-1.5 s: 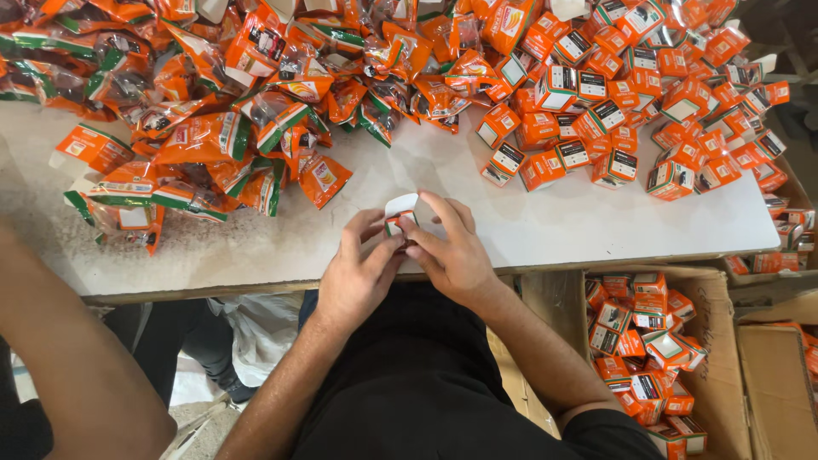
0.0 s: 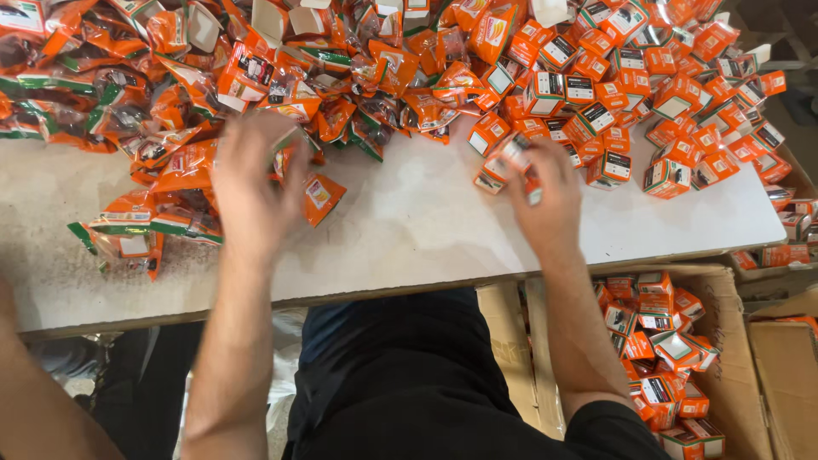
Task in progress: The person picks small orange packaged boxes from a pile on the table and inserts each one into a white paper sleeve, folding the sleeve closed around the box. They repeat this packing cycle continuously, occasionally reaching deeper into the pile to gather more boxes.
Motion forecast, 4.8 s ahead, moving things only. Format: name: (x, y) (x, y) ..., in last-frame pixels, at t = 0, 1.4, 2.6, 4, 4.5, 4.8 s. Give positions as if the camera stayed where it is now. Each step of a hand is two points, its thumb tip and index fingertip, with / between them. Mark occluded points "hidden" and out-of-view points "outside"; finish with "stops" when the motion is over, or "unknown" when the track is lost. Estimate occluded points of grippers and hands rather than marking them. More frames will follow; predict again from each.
small orange carton: hidden (375, 244) (396, 244) (390, 247) (391, 245) (391, 254)
orange and green plastic pouch: hidden (427, 239) (429, 243) (391, 252) hidden hidden
left hand: (299, 142)/(291, 127) (352, 272)/(364, 253) (400, 266)/(381, 235) (386, 277)/(385, 252) (385, 276)/(386, 259) (388, 273)/(375, 264)
right hand: (511, 171)/(521, 153) (428, 244)/(422, 226) (423, 262)/(426, 228) (396, 264)/(393, 244) (401, 269)/(394, 250) (399, 265)/(390, 239)

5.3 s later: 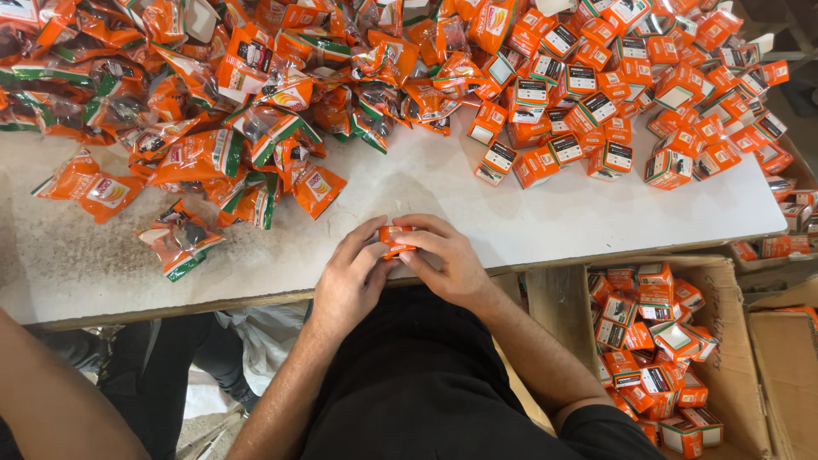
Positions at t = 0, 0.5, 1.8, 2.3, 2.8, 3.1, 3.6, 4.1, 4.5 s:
small orange carton: (395, 240) (398, 241) (545, 141) stops
small orange carton: hidden hidden hidden hidden hidden hidden outside (437, 34) (403, 220)
orange and green plastic pouch: hidden hidden hidden hidden (422, 182) (434, 218) (458, 233) (481, 234) (444, 224)
left hand: (395, 263)/(388, 242) (386, 266)/(387, 253) (91, 282)/(66, 267) (21, 263)/outside unknown
right hand: (406, 253)/(394, 236) (405, 262)/(393, 240) (552, 161)/(556, 138) (386, 84)/(362, 62) (407, 210)/(409, 187) (412, 230)/(421, 215) (442, 244)/(428, 221) (463, 219)/(461, 220) (423, 218)/(428, 198)

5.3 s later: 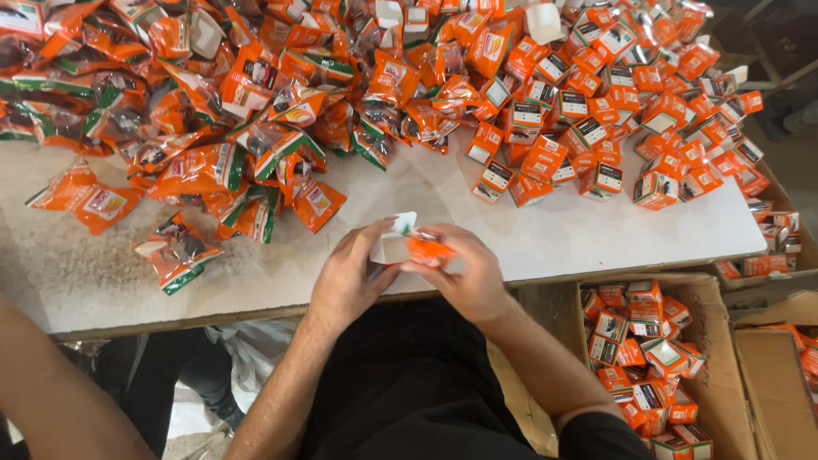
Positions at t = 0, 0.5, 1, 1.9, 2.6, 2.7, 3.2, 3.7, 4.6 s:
small orange carton: (392, 241) (400, 241) (400, 242) (398, 242) (404, 239) (403, 239) (488, 178) stops
orange and green plastic pouch: (428, 248) (402, 252) (402, 249) hidden hidden hidden hidden hidden hidden
left hand: (400, 267)/(388, 221) (405, 270)/(399, 239) (399, 267)/(397, 246) (404, 269)/(391, 259) (404, 266)/(397, 244) (402, 267)/(396, 254) (283, 164)/(258, 140) (353, 161)/(354, 155) (219, 12)/outside
right hand: (411, 268)/(433, 238) (420, 260)/(412, 240) (409, 243)/(424, 225) (405, 253)/(401, 228) (408, 254)/(401, 238) (408, 260)/(398, 242) (469, 191)/(469, 170) (376, 220)/(366, 176) (410, 252)/(391, 240)

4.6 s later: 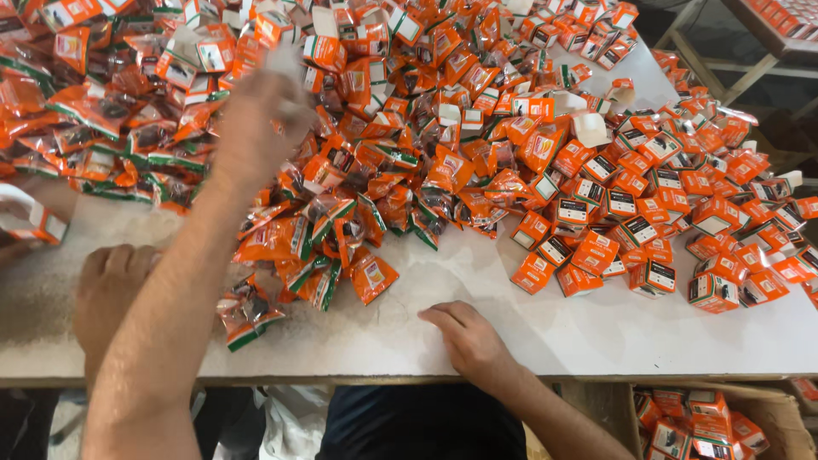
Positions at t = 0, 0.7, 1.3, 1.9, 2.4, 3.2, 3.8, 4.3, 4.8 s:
small orange carton: (284, 70) (445, 325) (450, 318) (446, 317) (454, 319) (446, 315) (452, 331) (446, 329) (602, 261)
orange and green plastic pouch: hidden (484, 328) (513, 331) (452, 325) (454, 328) (449, 318) hidden hidden hidden
left hand: (312, 112)/(295, 95) (414, 351)/(428, 330) (445, 348)/(444, 305) (450, 349)/(446, 307) (446, 354)/(450, 312) (444, 344)/(443, 325) (448, 350)/(429, 329) (446, 352)/(442, 335) (531, 336)/(541, 261)
right hand: (448, 331)/(431, 318) (465, 318)/(470, 309) (488, 347)/(523, 311) (462, 325)/(463, 313) (458, 353)/(461, 320) (458, 348)/(464, 305) (463, 343)/(459, 313) (451, 350)/(447, 327) (597, 277)/(609, 268)

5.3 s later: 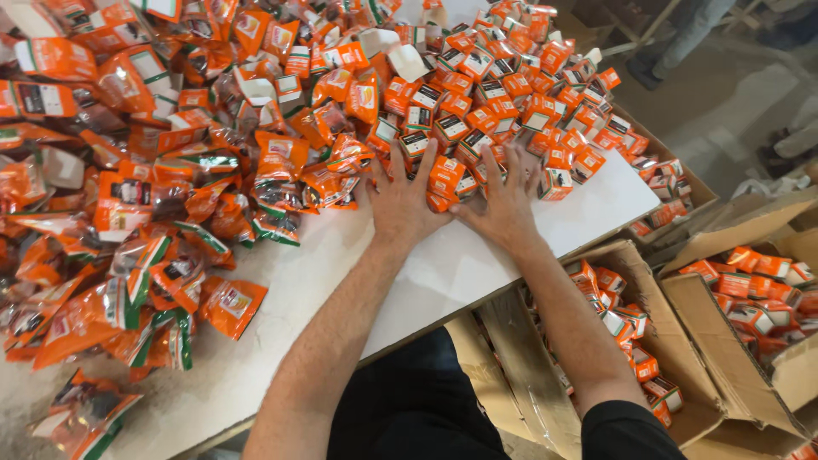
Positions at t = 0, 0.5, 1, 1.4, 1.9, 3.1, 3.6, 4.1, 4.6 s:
orange and green plastic pouch: hidden hidden hidden hidden hidden hidden (176, 238) (319, 258) (357, 281)
heap of closed orange cartons: (458, 141) (447, 100) (434, 69) (428, 58) (442, 61) stops
bunch of open orange cartons and pouches: hidden hidden hidden hidden (143, 23) (127, 110) (107, 210) stops
left hand: (459, 215)/(432, 141) (444, 175)/(422, 103) (438, 136)/(418, 59) (437, 127)/(410, 52) outside (157, 134)/(132, 99) (81, 332)/outside (205, 319)/(101, 295) (97, 201)/(93, 182)
right hand: (450, 210)/(487, 149) (435, 175)/(471, 115) (424, 135)/(460, 75) (425, 131)/(458, 67) outside (188, 112)/(163, 61) (196, 254)/(190, 233) (344, 268)/(308, 251) (371, 291)/(352, 266)

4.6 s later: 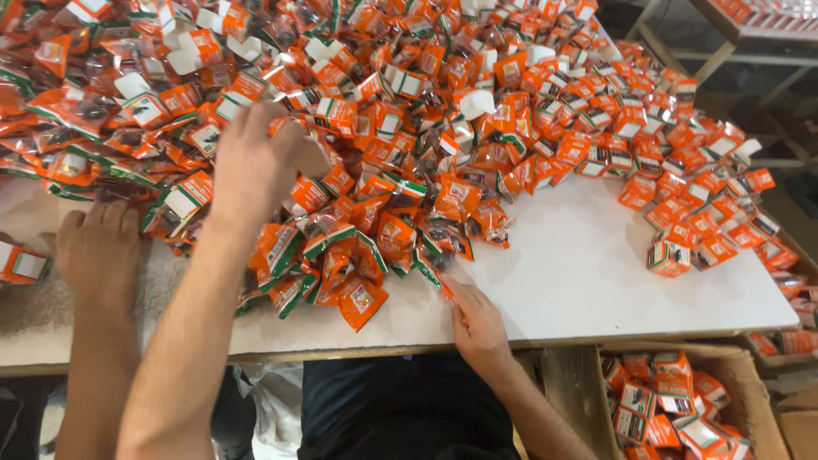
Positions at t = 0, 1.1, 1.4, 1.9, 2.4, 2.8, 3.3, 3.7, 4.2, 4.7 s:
small orange carton: (304, 148) (414, 306) (414, 306) (417, 307) (419, 306) (419, 306) (421, 320) (424, 319) (547, 241) (547, 241)
orange and green plastic pouch: (446, 289) (447, 308) (472, 302) (418, 312) (424, 315) hidden hidden hidden hidden hidden
orange and green plastic pouch: hidden hidden hidden (360, 297) (360, 297) (360, 297) (360, 297) (360, 297) (405, 308) (436, 317)
left hand: (291, 153)/(296, 139) (416, 331)/(403, 300) (416, 331)/(410, 290) (420, 339)/(408, 311) (416, 336)/(412, 307) (414, 333)/(406, 311) (417, 335)/(399, 308) (412, 345)/(417, 329) (383, 304)/(384, 288) (295, 190)/(298, 182)
right hand: (455, 302)/(448, 273) (440, 317)/(445, 282) (466, 316)/(474, 296) (424, 314)/(419, 297) (427, 322)/(424, 300) (428, 335)/(418, 310) (427, 336)/(420, 311) (434, 347)/(429, 324) (408, 331)/(402, 293) (439, 311)/(428, 290)

